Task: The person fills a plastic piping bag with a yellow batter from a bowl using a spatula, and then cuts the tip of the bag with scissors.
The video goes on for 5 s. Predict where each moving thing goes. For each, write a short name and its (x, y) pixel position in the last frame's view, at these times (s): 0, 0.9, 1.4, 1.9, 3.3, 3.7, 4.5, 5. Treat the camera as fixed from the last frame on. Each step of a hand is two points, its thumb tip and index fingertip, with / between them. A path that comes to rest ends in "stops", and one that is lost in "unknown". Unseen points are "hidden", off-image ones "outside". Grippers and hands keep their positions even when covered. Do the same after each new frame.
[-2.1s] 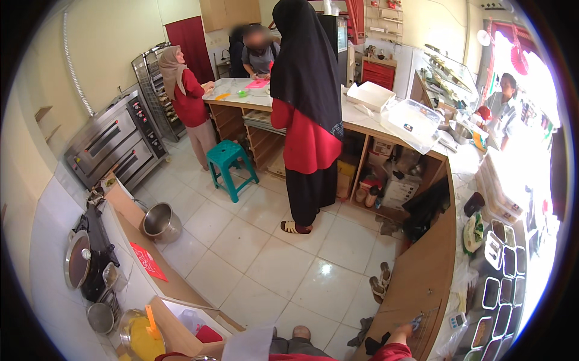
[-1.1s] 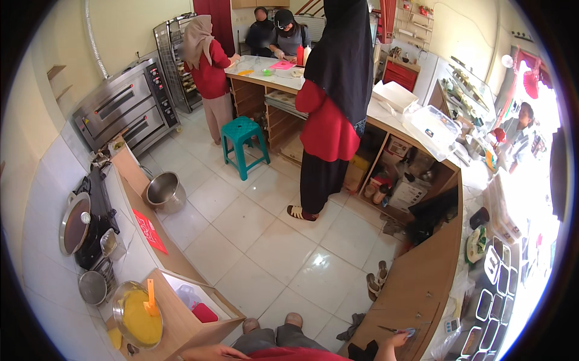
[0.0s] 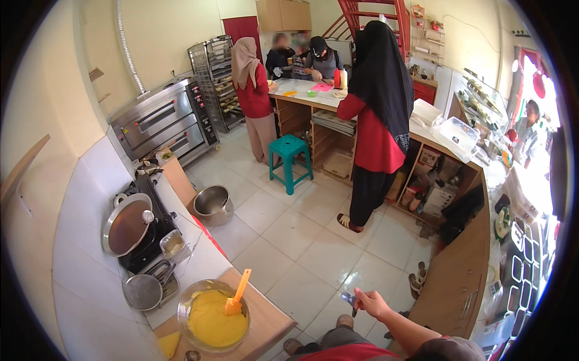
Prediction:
blue-handled scissors: (352, 302) (330, 274) (356, 263) (367, 210) (373, 277) (376, 277) (376, 275) (387, 275)
empty clear piping bag: hidden (329, 309) (329, 297) (321, 275) (336, 295) stops
left hand: (202, 344)/(219, 338) (329, 268)/(330, 271) (333, 268)/(327, 256) (311, 251)/(313, 247) (340, 269)/(341, 273) (343, 268)/(346, 270) stops
right hand: (356, 288)/(355, 308) (353, 293)/(350, 288) (346, 279)/(348, 277) (344, 252)/(351, 238) (385, 305)/(389, 289) (387, 304)/(391, 290) (387, 299)/(394, 291) (385, 295)/(397, 293)

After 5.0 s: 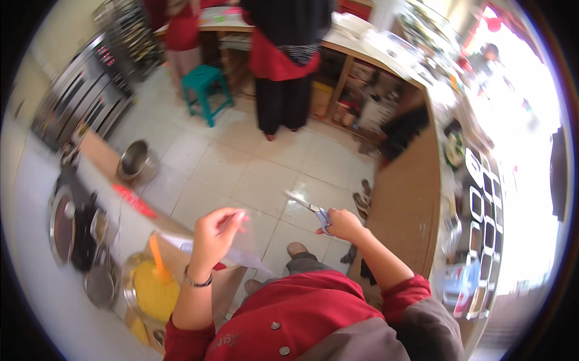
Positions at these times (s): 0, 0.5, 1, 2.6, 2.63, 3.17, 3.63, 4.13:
blue-handled scissors: (314, 209) (340, 199) (245, 200) (185, 280) stops
empty clear piping bag: (244, 248) (279, 233) (223, 263) (199, 345) (202, 336) (214, 307) (231, 275) (268, 259)
small metal piping nozzle: (155, 345) (155, 345) (155, 345) (204, 271) (201, 274) (220, 259) (253, 248) (279, 233)
left hand: (243, 217)/(245, 217) (270, 216)/(273, 213) (217, 262)/(218, 258) (174, 337)/(168, 336) (179, 331)/(172, 328) (200, 273)/(192, 271) (174, 268)/(177, 268) (230, 252)/(202, 240)
right hand: (318, 233)/(332, 228) (326, 229)/(328, 222) (249, 228)/(254, 217) (210, 271)/(208, 269) (203, 279)/(199, 277) (219, 254)/(216, 260) (249, 255)/(253, 255) (268, 243)/(286, 235)

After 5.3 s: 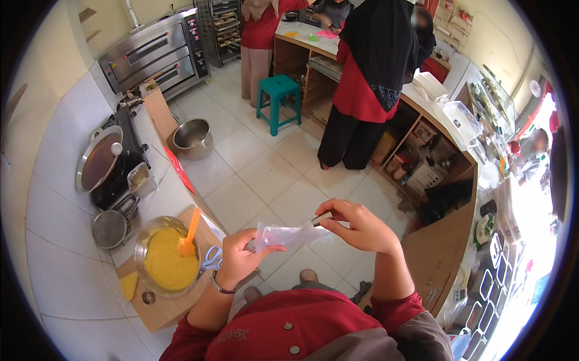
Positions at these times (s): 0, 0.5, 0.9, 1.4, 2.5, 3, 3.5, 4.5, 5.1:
empty clear piping bag: (289, 236) (295, 232) (301, 225) (254, 187) (263, 194) (254, 266) (274, 294) (229, 308) (235, 304)
small metal piping nozzle: (321, 218) (294, 233) (289, 236) hidden hidden hidden hidden (227, 305) hidden
left hand: (277, 245)/(271, 239) (281, 249)/(276, 235) (278, 243)/(275, 226) (235, 209)/(232, 201) (273, 240)/(278, 244) (269, 294)/(260, 291) (243, 300)/(247, 291) (221, 311)/(215, 292) (226, 290)/(226, 289)
right hand: (325, 225)/(322, 216) (292, 244)/(287, 230) (281, 245)/(281, 235) (328, 194)/(332, 181) (287, 179)/(283, 177) (265, 241)/(259, 236) (247, 305)/(250, 293) (214, 270)/(212, 285) (232, 289)/(230, 287)

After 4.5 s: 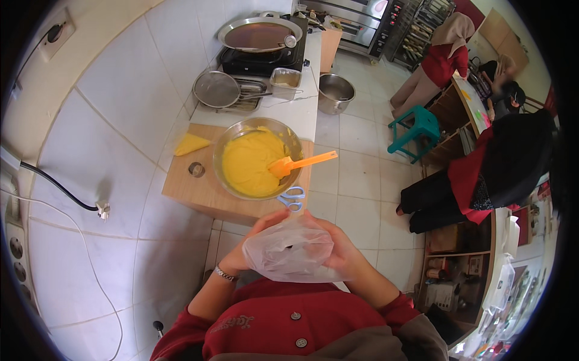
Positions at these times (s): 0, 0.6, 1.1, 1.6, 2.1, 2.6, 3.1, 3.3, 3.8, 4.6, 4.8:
empty clear piping bag: (288, 251) (290, 250) (270, 219) (295, 237) (307, 241) (307, 236) (280, 247) (233, 239) (171, 201) (178, 253) (174, 240)
small metal piping nozzle: (289, 247) hidden hidden hidden hidden hidden hidden (236, 235) (171, 197) hidden hidden
left hand: (279, 247)/(288, 227) (306, 236)/(305, 234) (285, 193)/(279, 195) (312, 225)/(307, 214) (324, 245)/(327, 229) (323, 254)/(331, 231) (307, 255)/(309, 229) (255, 231)/(250, 216) (183, 192)/(171, 181) (194, 242)/(192, 244) (193, 233)/(184, 230)
right hand: (312, 212)/(297, 221) (293, 235)/(291, 232) (281, 266)/(277, 261) (309, 221)/(307, 219) (320, 245)/(315, 242) (313, 249)/(309, 248) (299, 260)/(292, 257) (298, 238)/(292, 232) (253, 210)/(251, 205) (187, 137)/(188, 128) (189, 125)/(191, 126)

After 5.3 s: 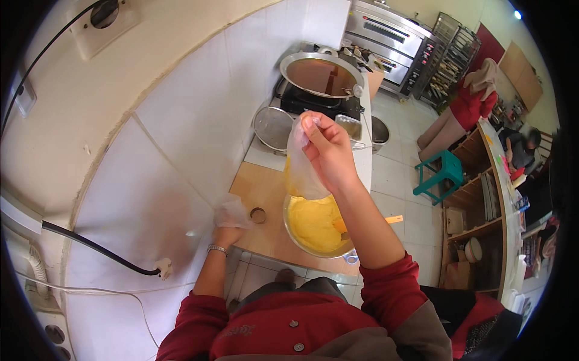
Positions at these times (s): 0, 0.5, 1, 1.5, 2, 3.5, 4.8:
empty clear piping bag: (232, 214) (231, 199) (231, 217) stops
piping bag with yellow batter: (301, 167) (317, 196) (317, 201) (311, 212) (324, 240) (394, 260) (322, 279)
left hand: (246, 223)/(241, 207) (234, 211)/(231, 207) (301, 208)/(281, 176) (293, 201)/(300, 195) (291, 233)/(297, 220) (377, 242)/(387, 236) (328, 265)/(327, 276)
right hand: (310, 120)/(300, 121) (332, 127)/(321, 123) (345, 144)/(338, 136) (349, 213)/(352, 176) (334, 223)/(334, 219) (404, 263)/(405, 252) (350, 260)/(352, 256)

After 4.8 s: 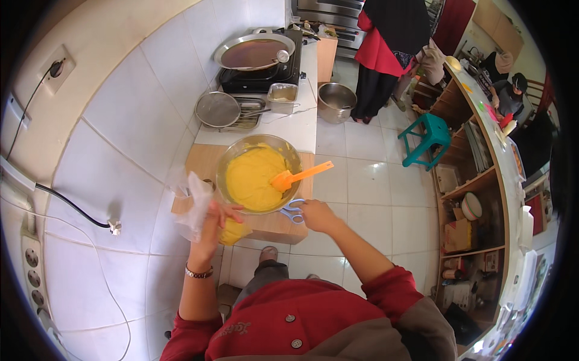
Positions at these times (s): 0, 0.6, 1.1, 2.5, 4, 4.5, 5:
blue-handled scissors: (289, 210) (298, 241) (290, 214) (359, 226) (299, 215) (288, 225) (288, 225)
piping bag with yellow batter: (220, 224) (207, 209) (224, 192) (307, 194) (242, 194) (232, 149) (277, 169)
left hand: (219, 207)/(230, 223) (163, 191)/(178, 207) (182, 195)/(192, 200) (273, 178)/(283, 184) (205, 184)/(211, 191) (229, 142)/(233, 153) (269, 177)/(270, 153)
right hand: (297, 220)/(301, 216) (315, 262)/(314, 254) (283, 243)/(298, 237) (344, 254)/(356, 255) (295, 229)/(306, 223) (284, 217)/(290, 202) (262, 160)/(264, 161)

